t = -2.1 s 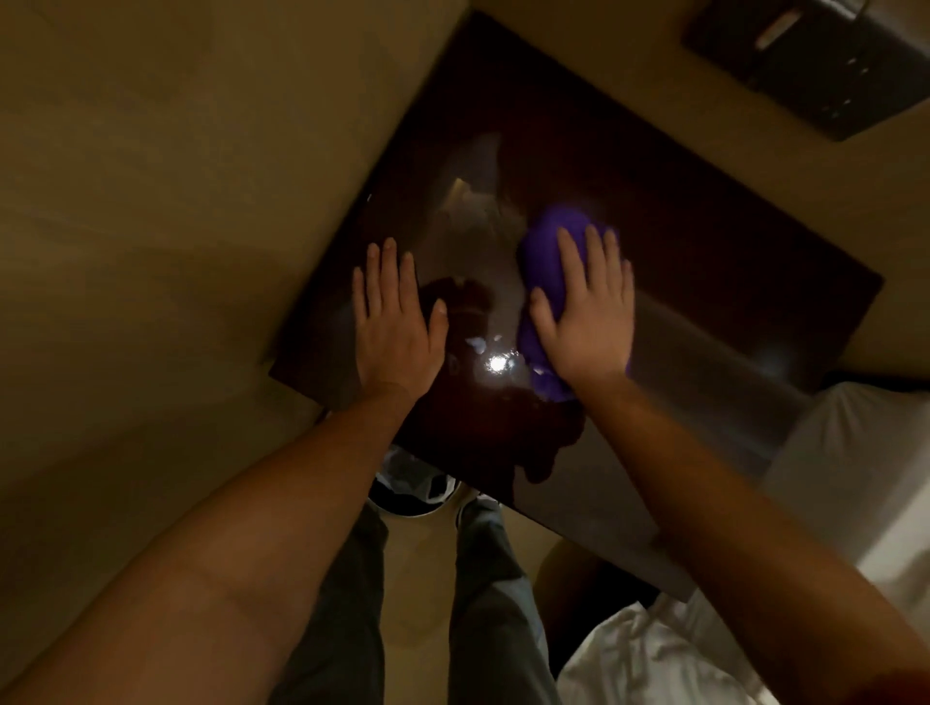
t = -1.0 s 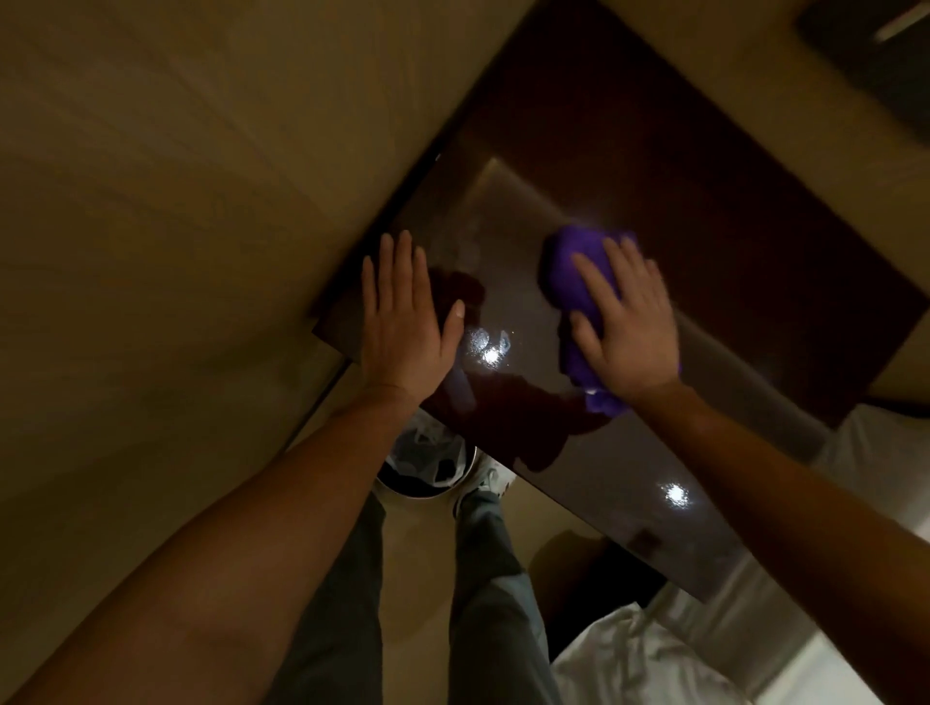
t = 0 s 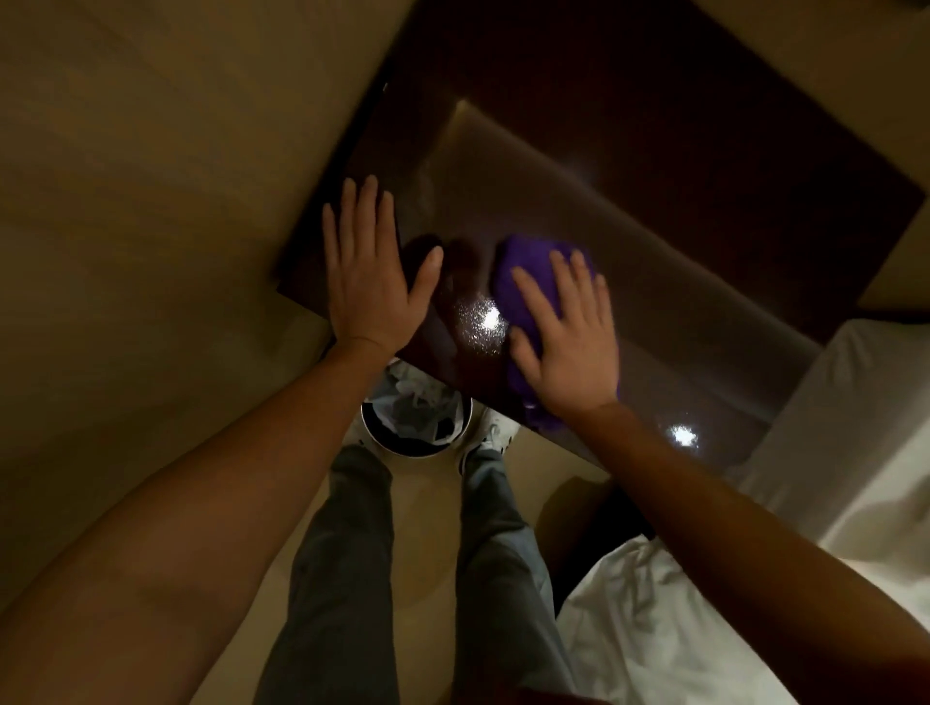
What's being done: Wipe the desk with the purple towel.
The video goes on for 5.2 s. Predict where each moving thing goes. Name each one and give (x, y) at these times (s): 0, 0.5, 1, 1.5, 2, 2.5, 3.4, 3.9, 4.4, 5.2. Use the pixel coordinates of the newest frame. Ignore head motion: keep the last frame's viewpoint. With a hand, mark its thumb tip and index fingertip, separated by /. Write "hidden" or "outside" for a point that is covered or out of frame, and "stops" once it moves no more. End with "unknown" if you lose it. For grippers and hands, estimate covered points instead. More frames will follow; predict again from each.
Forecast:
purple towel: (549, 323) (549, 141) (516, 342) (716, 394) (807, 205) (620, 235) (439, 298) (424, 345) (575, 372) (752, 389)
left hand: (430, 240)/(381, 191) (406, 223)/(353, 185) (424, 264)/(393, 209) (578, 289)/(554, 229) (570, 290)/(548, 227) (589, 271)/(550, 213) (360, 278)/(345, 233) (352, 259)/(330, 219) (600, 383)/(588, 376) (801, 409)/(788, 376)
right hand: (517, 327)/(526, 268) (506, 138)/(550, 68) (485, 349)/(510, 293) (710, 386)/(762, 351) (817, 177)/(878, 146) (606, 226)/(636, 165) (394, 302)/(408, 243) (368, 361)/(364, 320) (581, 374)/(617, 325) (809, 425)/(811, 397)

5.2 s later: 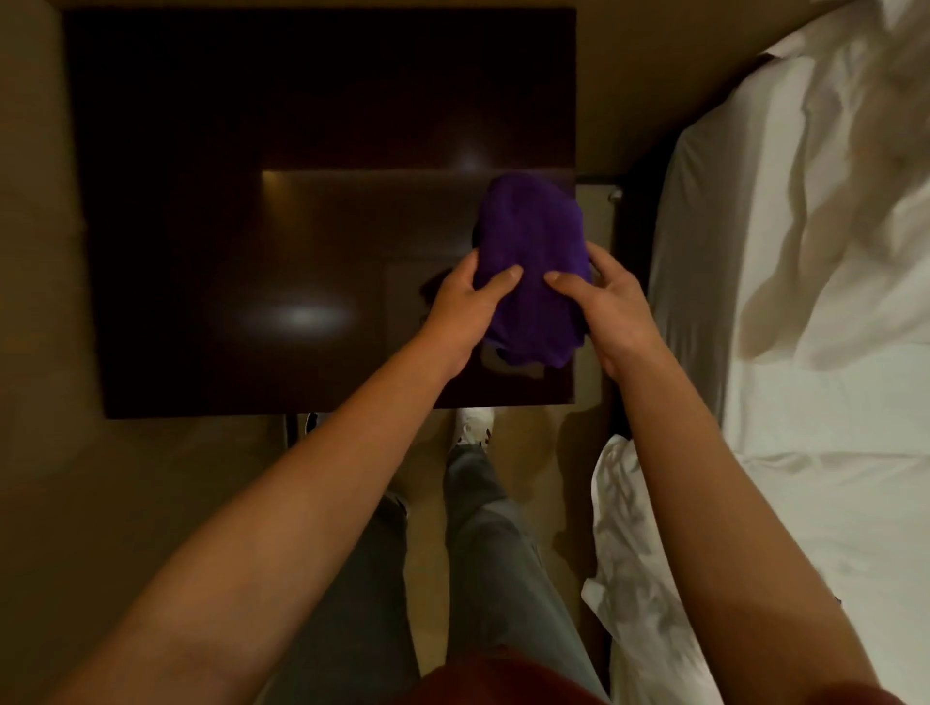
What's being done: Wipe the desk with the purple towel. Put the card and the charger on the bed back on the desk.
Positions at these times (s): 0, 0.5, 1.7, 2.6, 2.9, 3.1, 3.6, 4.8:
purple towel: (532, 267) (526, 275) (518, 324) stops
black WiFi QR code card: hidden hidden outside outside outside outside outside (818, 637)
small black charger: (813, 607) (813, 607) (813, 607) (813, 607) (800, 616) (801, 617) (800, 619) (729, 540)
left hand: (525, 268)/(515, 245) (514, 315)/(477, 268) (588, 461)/(613, 424) (841, 675)/(889, 662) (816, 647)/(834, 629) (821, 650)/(833, 630) (824, 650)/(834, 631) (756, 579)/(768, 554)
right hand: (544, 276)/(559, 247) (533, 319)/(572, 271) (595, 516)/(648, 465) outside outside outside outside (842, 704)/(833, 682)

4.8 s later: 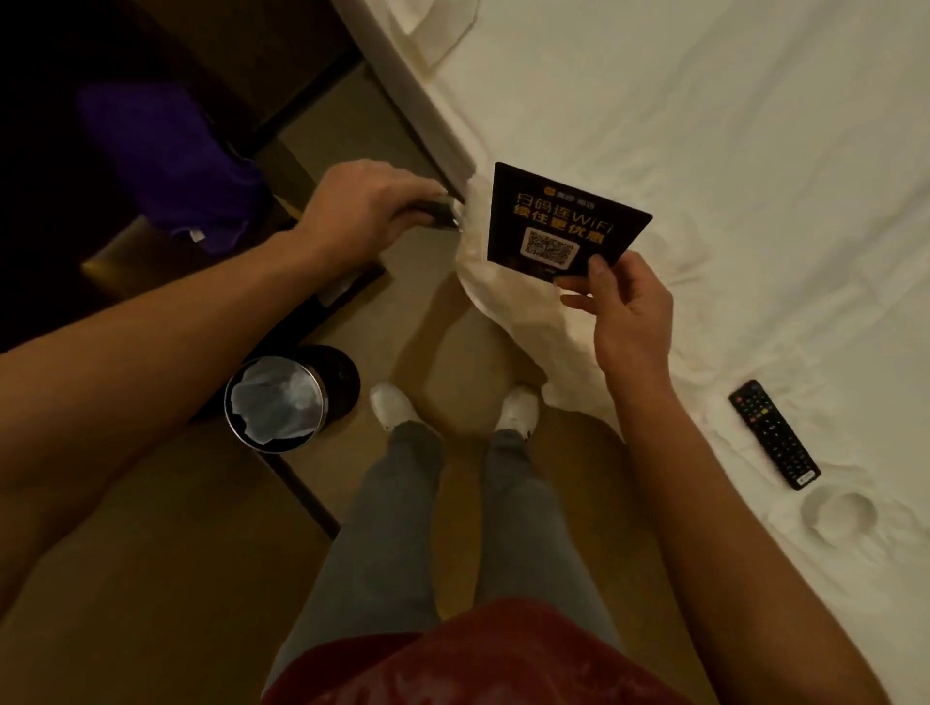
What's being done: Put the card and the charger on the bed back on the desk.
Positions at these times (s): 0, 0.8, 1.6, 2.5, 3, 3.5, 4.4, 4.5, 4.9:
black WiFi QR code card: (559, 228) (98, 91) outside outside outside outside outside stops
small black charger: (433, 211) (13, 160) outside outside outside outside outside outside outside
left hand: (437, 214)/(446, 189) outside outside outside outside outside outside outside outside
right hand: (599, 263)/(586, 253) (130, 113)/(120, 112) outside outside outside outside outside outside outside

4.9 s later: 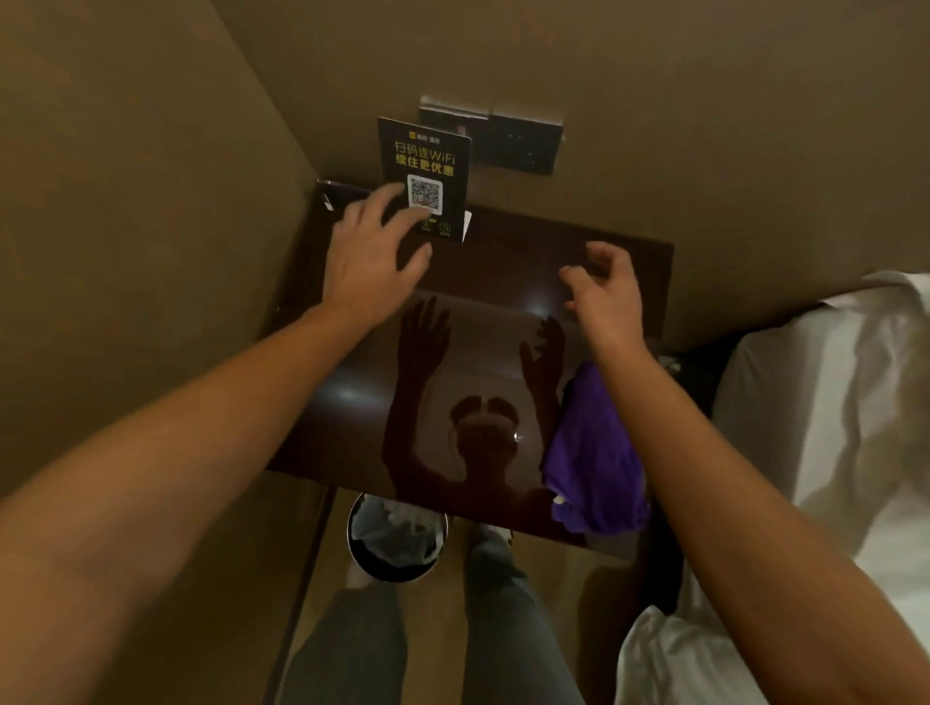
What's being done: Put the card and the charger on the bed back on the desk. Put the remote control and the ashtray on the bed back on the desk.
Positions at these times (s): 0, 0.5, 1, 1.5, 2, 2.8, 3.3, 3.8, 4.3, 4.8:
black remote control: hidden hidden outside outside outside outside outside outside outside (657, 574)
left hand: (424, 250)/(421, 215) (487, 372)/(495, 339) (615, 584)/(632, 550) outside outside outside outside outside outside (646, 606)/(699, 588)
right hand: (564, 267)/(587, 244) (604, 404)/(632, 372) (713, 675)/(749, 645) outside outside outside outside outside outside outside/(737, 702)

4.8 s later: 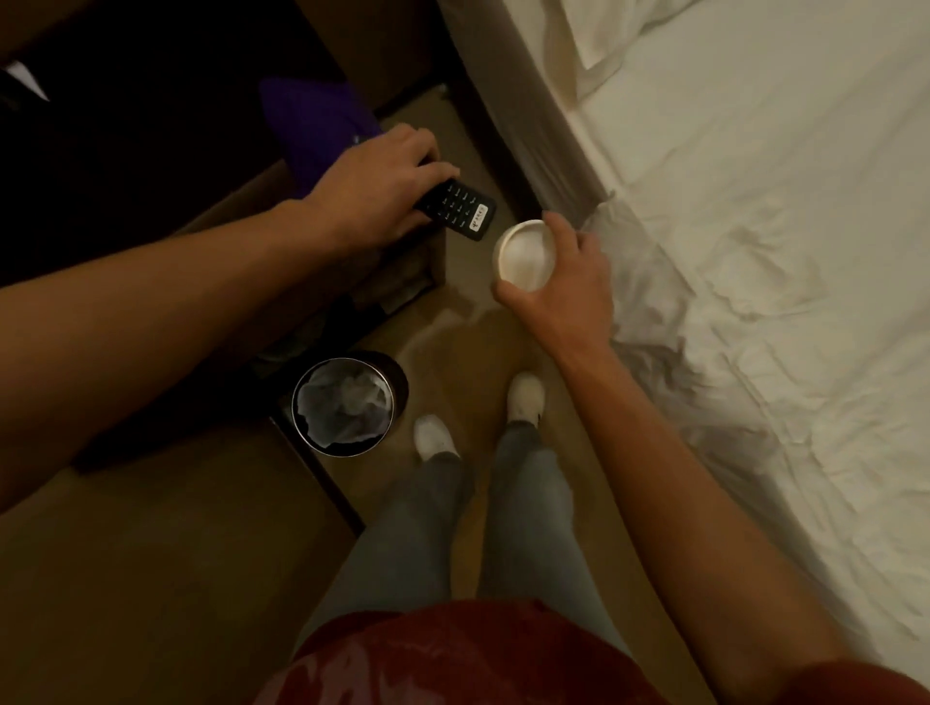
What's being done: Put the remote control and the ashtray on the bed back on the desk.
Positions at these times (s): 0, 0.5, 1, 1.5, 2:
black remote control: (429, 189) (250, 77) (135, 35) (105, 34) (113, 42)
round white ashtray: (527, 256) (383, 92) outside outside outside
left hand: (429, 214)/(451, 160) (258, 101)/(253, 31) (146, 47)/outside (116, 44)/outside (124, 52)/outside
right hand: (496, 282)/(548, 215) (359, 127)/(390, 51) (232, 15)/outside outside (193, 15)/outside

